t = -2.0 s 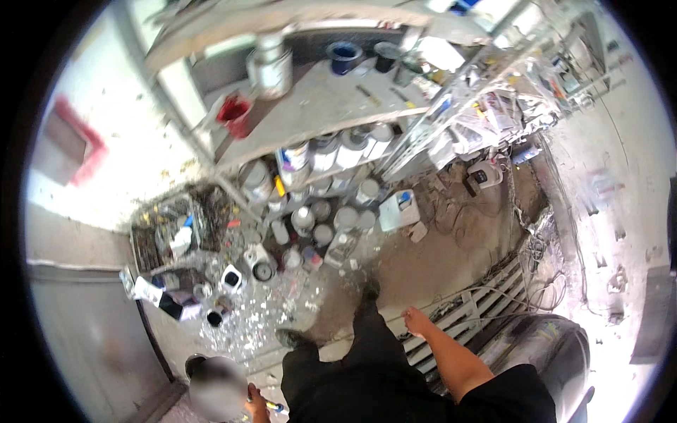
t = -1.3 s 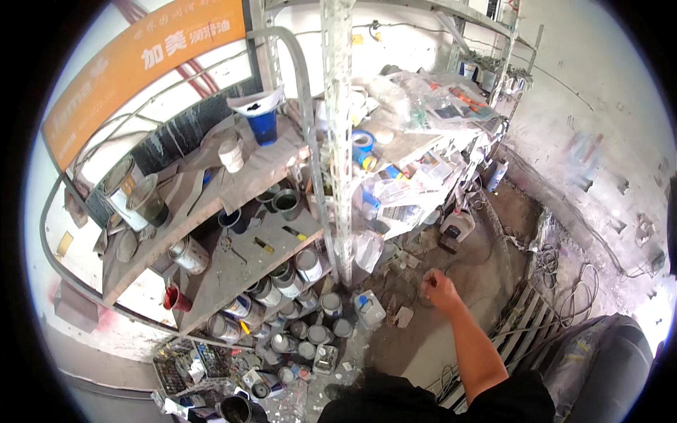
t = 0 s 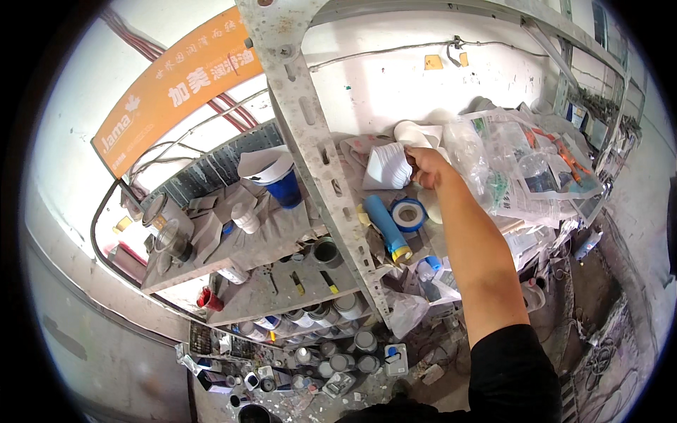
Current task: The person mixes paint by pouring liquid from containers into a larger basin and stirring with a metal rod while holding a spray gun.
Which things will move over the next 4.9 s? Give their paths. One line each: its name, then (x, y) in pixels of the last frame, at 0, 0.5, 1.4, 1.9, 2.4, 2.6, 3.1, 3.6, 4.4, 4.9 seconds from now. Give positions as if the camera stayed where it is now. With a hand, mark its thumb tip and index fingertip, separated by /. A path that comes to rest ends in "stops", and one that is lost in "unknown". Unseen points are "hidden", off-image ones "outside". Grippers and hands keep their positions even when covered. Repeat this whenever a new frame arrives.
spray gun with metal cup: (254, 416) (254, 419) outside outside outside outside outside outside outside outside
white paper paint strainer: (400, 166) (400, 169) (432, 123) (471, 251) (262, 422) outside outside outside outside outside
left hand: (279, 405)/(277, 405) (279, 411)/(276, 411) outside outside outside outside outside outside outside outside
right hand: (404, 148)/(399, 151) (404, 152)/(398, 153) (444, 108)/(439, 116) (474, 236)/(467, 226) (258, 412)/(254, 412) outside outside outside outside outside

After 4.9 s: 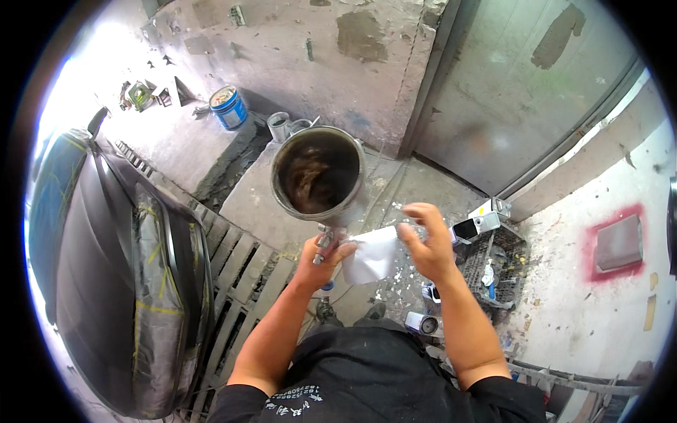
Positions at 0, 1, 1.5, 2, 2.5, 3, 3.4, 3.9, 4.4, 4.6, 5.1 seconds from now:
spray gun with metal cup: (322, 190) (339, 198) (324, 206) (294, 205) (264, 215) (266, 237) (288, 224) (337, 178) (406, 164) (417, 152) (427, 153)
white paper paint strainer: (369, 256) (352, 258) (339, 260) (323, 254) (298, 282) (310, 288) (342, 258) (374, 237) (423, 220) (432, 206) (452, 201)
left hand: (352, 247)/(348, 242) (337, 254)/(332, 255) (321, 262)/(316, 259) (302, 264)/(302, 260) (282, 273)/(283, 268) (289, 286)/(289, 284) (317, 260)/(316, 261) (357, 223)/(358, 225) (411, 203)/(411, 210) (425, 192)/(423, 197) (439, 186)/(430, 186)
right hand: (400, 229)/(401, 219) (353, 238)/(360, 238) (336, 240)/(333, 236) (329, 234)/(341, 233) (302, 261)/(310, 257) (337, 251)/(342, 252) (361, 268)/(359, 257) (366, 259)/(370, 243) (409, 238)/(419, 213) (426, 223)/(431, 208) (452, 212)/(455, 210)

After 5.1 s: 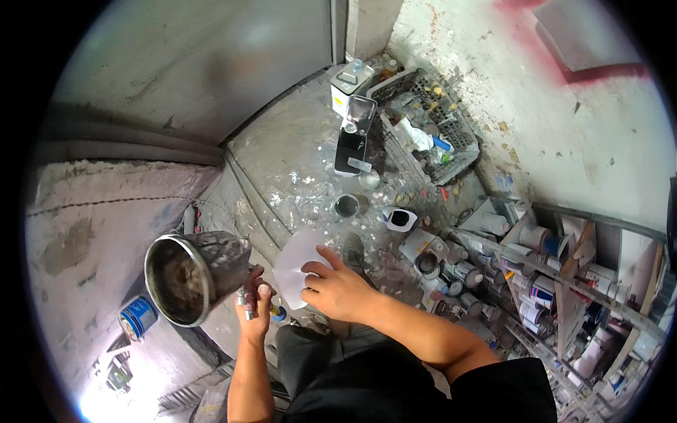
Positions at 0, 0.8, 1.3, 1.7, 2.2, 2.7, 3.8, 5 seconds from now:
spray gun with metal cup: (212, 275) (211, 211) (245, 197) (237, 194) (219, 219) (203, 243) (204, 238) (205, 247)
white paper paint strainer: (300, 266) (258, 216) (271, 198) (264, 195) (264, 219) (252, 230) stops
small round can of dark paint: (347, 207) (347, 207) (347, 207) (347, 207) (347, 207) (347, 207) (381, 203) (358, 218)
left hand: (269, 285)/(265, 276) (247, 225)/(245, 221) (259, 203)/(256, 196) (255, 200)/(253, 193) (252, 225)/(251, 220) (241, 237)/(238, 231) (241, 235)/(238, 228) (239, 240)/(237, 235)
right hand: (317, 300)/(316, 295) (399, 287)/(400, 285) (417, 293)/(417, 291) (419, 297)/(418, 296) (370, 250)/(369, 249) (349, 220)/(357, 197) (377, 210)/(392, 188) (364, 167)/(360, 167)

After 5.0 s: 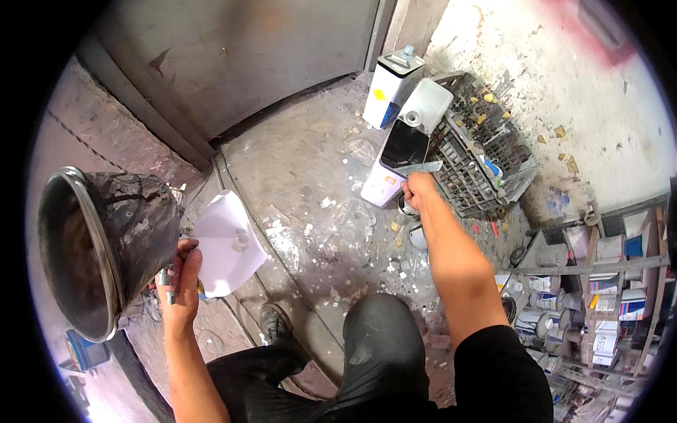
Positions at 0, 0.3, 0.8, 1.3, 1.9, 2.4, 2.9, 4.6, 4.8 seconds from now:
spray gun with metal cup: (125, 249) (120, 230) (135, 192) (137, 200) (151, 187) (154, 185) (169, 182) (187, 185) (190, 184)
white paper paint strainer: (227, 245) (215, 238) (221, 219) (221, 220) (223, 219) (218, 218) (223, 224) (227, 227) (228, 229)
rectangular mixing tin with cut-open top: (397, 162) (392, 176) (363, 225) (339, 229) (331, 233) stops
flat metal stirring stick: (417, 168) (415, 187) (376, 246) (338, 253) (340, 243) (343, 239) (349, 236) (422, 217) (438, 212)
left hand: (194, 256)/(192, 247) (187, 250)/(187, 244) (191, 234)/(192, 227) (191, 234)/(192, 226) (197, 231)/(196, 222) (191, 233)/(191, 225) (194, 236)/(194, 230) (201, 237)/(199, 231) (202, 237)/(200, 230)
right hand: (409, 178)/(404, 179) (409, 195)/(401, 200) (369, 252)/(360, 259) (323, 256)/(313, 258) (339, 245)/(345, 234) (346, 236)/(351, 228) (352, 231)/(361, 225) (485, 206)/(480, 206) (515, 205)/(508, 207)

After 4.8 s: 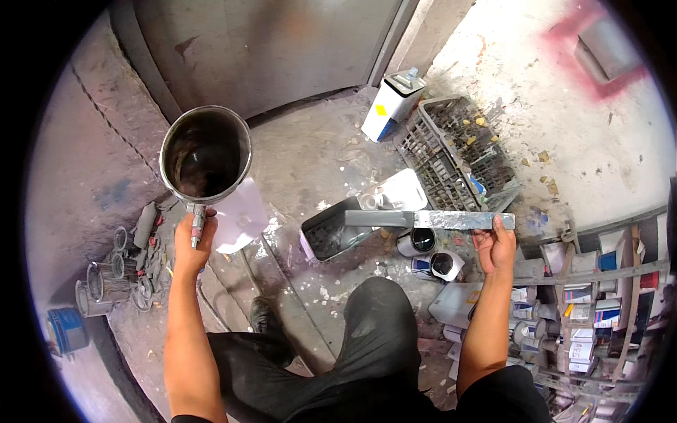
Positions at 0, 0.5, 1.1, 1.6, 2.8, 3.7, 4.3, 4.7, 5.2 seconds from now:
spray gun with metal cup: (206, 169) (207, 169) (212, 172) (205, 195) (213, 196) (227, 189) (227, 187) (234, 185) (233, 186)
white paper paint strainer: (238, 217) (239, 218) (239, 222) (248, 228) (236, 241) (242, 235) stops
flat metal stirring stick: (429, 219) (433, 216) (428, 213) (373, 222) (350, 222) (359, 233) (413, 220) (427, 214) (428, 212)
left hand: (212, 221)/(211, 215) (213, 222)/(211, 217) (213, 225)/(212, 219) (215, 229)/(212, 216) (208, 236)/(203, 235) (215, 232)/(206, 235) (214, 232)/(210, 230) (215, 233)/(216, 225) (215, 233)/(215, 227)
right hand: (497, 216)/(490, 217) (509, 213)/(500, 215) (501, 209)/(492, 210) (390, 218)/(393, 216) (357, 221)/(360, 215) (365, 225)/(370, 226) (476, 216)/(469, 217) (501, 217)/(491, 217) (505, 215)/(496, 213)

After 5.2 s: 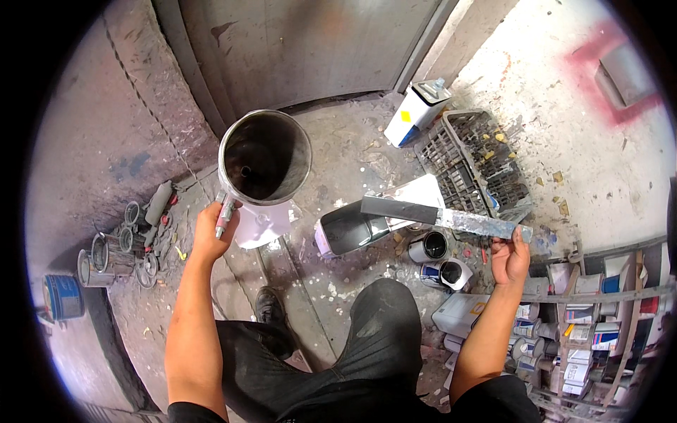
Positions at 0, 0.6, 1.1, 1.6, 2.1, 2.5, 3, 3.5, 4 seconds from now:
spray gun with metal cup: (259, 171) (257, 171) (248, 174) (224, 160) (236, 147) (230, 143) (234, 145) (218, 149) (237, 155)
white paper paint strainer: (262, 223) (263, 223) (263, 223) (251, 210) (258, 199) (250, 197) (255, 201) (249, 210) (265, 213)
flat metal stirring stick: (446, 218) (440, 220) (375, 227) stops
round dark cup lid: (486, 326) (486, 326) (486, 326) (486, 326) (487, 326) (500, 360) (472, 351) hidden hidden
rectangular thinner can with orange label: (461, 315) (461, 315) (461, 315) (461, 315) (461, 315) (461, 315) (461, 315) (505, 311) (484, 311)
left hand: (236, 215)/(236, 209) (236, 214)/(236, 208) (236, 215)/(232, 213) (229, 203)/(230, 198) (242, 195)/(241, 191) (233, 195)/(233, 188) (237, 196)/(237, 191) (229, 205)/(230, 199) (241, 212)/(241, 205)
right hand: (519, 227)/(510, 225) (508, 225)/(500, 223) (389, 224)/(388, 220) (424, 307)/(423, 303) (468, 328)/(499, 330) (485, 353)/(504, 367) (456, 350)/(480, 353) (471, 318)/(493, 326) (476, 326)/(499, 317)

